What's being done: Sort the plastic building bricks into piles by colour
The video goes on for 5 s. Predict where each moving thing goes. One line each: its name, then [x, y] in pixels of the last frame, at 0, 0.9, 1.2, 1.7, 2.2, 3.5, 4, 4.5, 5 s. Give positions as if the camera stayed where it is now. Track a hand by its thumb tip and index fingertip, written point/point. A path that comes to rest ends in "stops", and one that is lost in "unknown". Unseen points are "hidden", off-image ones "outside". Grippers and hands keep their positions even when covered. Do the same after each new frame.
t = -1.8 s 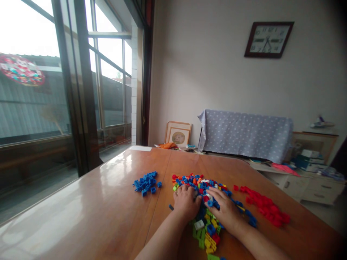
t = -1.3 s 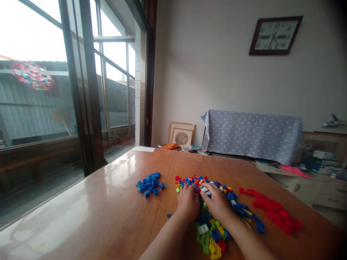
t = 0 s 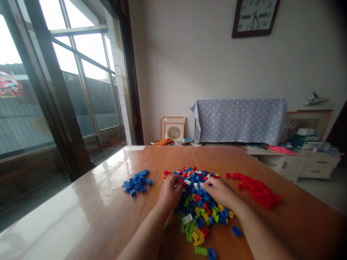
small blue brick: hidden hidden [189, 185] [170, 172] [143, 177] hidden hidden hidden hidden
left hand: [180, 184]/[182, 179] [188, 190]/[190, 181] [193, 191]/[194, 183] [173, 173]/[172, 175] [143, 178]/[147, 175] [160, 173]/[165, 175] [137, 172]/[148, 171] [142, 171]/[150, 171] [165, 173]/[164, 174]
right hand: [203, 184]/[207, 191] [200, 181]/[198, 175] [194, 184]/[191, 180] [201, 178]/[199, 176] [204, 177]/[202, 177] [205, 178]/[203, 175] [195, 188]/[190, 182] [161, 229]/[152, 222] [191, 189]/[185, 184]

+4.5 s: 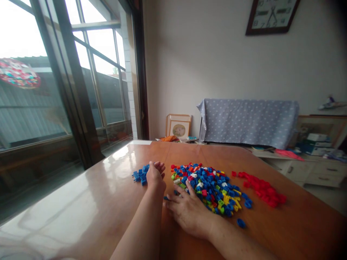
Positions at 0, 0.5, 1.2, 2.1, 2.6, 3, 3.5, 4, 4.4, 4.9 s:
small blue brick: hidden hidden hidden hidden [203, 179] [167, 164] hidden hidden hidden hidden
left hand: [153, 162]/[160, 163] [174, 166]/[173, 166] [189, 182]/[194, 181] [197, 183]/[199, 178] [208, 187]/[206, 181] [164, 162]/[168, 167] [150, 171]/[158, 168] [182, 168]/[178, 166] [197, 182]/[194, 174] [197, 182]/[200, 182]
right hand: [172, 213]/[163, 207] [199, 182]/[193, 177] [217, 179]/[210, 174] [210, 174]/[208, 173] [205, 173]/[201, 171] [213, 168]/[208, 170] [218, 168]/[214, 170] [209, 176]/[211, 169] [205, 187]/[202, 181] [219, 186]/[211, 179]

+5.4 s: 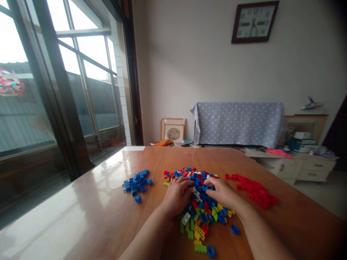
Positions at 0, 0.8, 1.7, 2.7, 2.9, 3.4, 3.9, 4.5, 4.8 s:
small blue brick: hidden hidden hidden [177, 172] [160, 172] hidden hidden hidden hidden
left hand: [192, 190]/[196, 184] [191, 185]/[191, 180] [147, 176]/[154, 174] [178, 172]/[179, 178] [159, 170]/[163, 174] [143, 177]/[147, 176] [150, 173]/[156, 171] [184, 177]/[186, 183] [186, 177]/[188, 182]
right hand: [208, 191]/[204, 185] [199, 184]/[197, 180] [205, 176]/[201, 178] [201, 177]/[197, 182] [204, 176]/[200, 180] [208, 173]/[204, 176] [215, 170]/[213, 172] [211, 180]/[207, 177] [224, 178]/[220, 176]

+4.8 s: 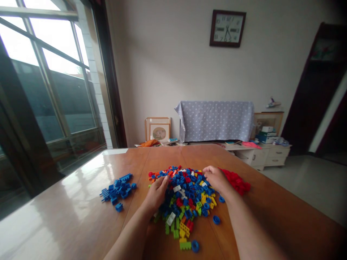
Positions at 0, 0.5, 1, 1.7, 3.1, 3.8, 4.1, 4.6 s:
small red brick: hidden hidden [197, 167] [216, 170] hidden hidden hidden hidden
left hand: [169, 178]/[173, 183] [177, 183]/[178, 184] [177, 184]/[178, 183] [176, 184]/[177, 183] [174, 183]/[176, 182] [178, 193]/[177, 183] [171, 185]/[172, 180] [167, 183]/[169, 177]
right hand: [206, 173]/[203, 173] [188, 180]/[190, 179] [200, 166]/[199, 169] [229, 170]/[226, 168] [203, 171]/[202, 171] [187, 174]/[184, 174] [195, 169]/[192, 171] [195, 181]/[195, 183]

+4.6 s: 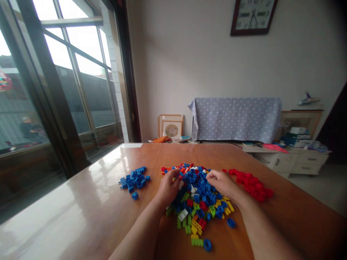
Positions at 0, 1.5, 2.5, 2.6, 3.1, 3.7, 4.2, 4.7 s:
small blue brick: hidden hidden hidden hidden hidden hidden [188, 179] [165, 166]
left hand: [180, 179]/[181, 172] [196, 190]/[196, 184] unknown
right hand: [209, 180]/[208, 181] [196, 181]/[196, 186] [208, 168]/[205, 170] [209, 167]/[206, 170] [207, 171]/[205, 173] [194, 185]/[189, 181] [195, 180]/[193, 177] [196, 175]/[196, 171]

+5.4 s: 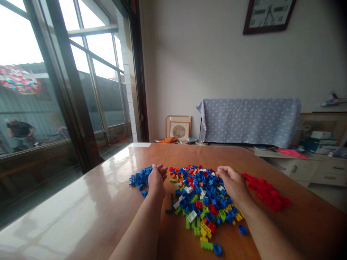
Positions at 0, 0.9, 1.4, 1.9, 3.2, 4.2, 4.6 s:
small red brick: hidden hidden hidden hidden [182, 172] [190, 163] [185, 167]
left hand: [156, 166]/[162, 166] [208, 195]/[207, 186] [167, 166]/[170, 167] [158, 169]/[164, 171] unknown
right hand: [219, 170]/[218, 169] [215, 172]/[214, 173] [217, 172]/[216, 172] [195, 172]/[194, 170] [186, 178]/[184, 178] [191, 165]/[190, 163] [185, 174]/[184, 171]

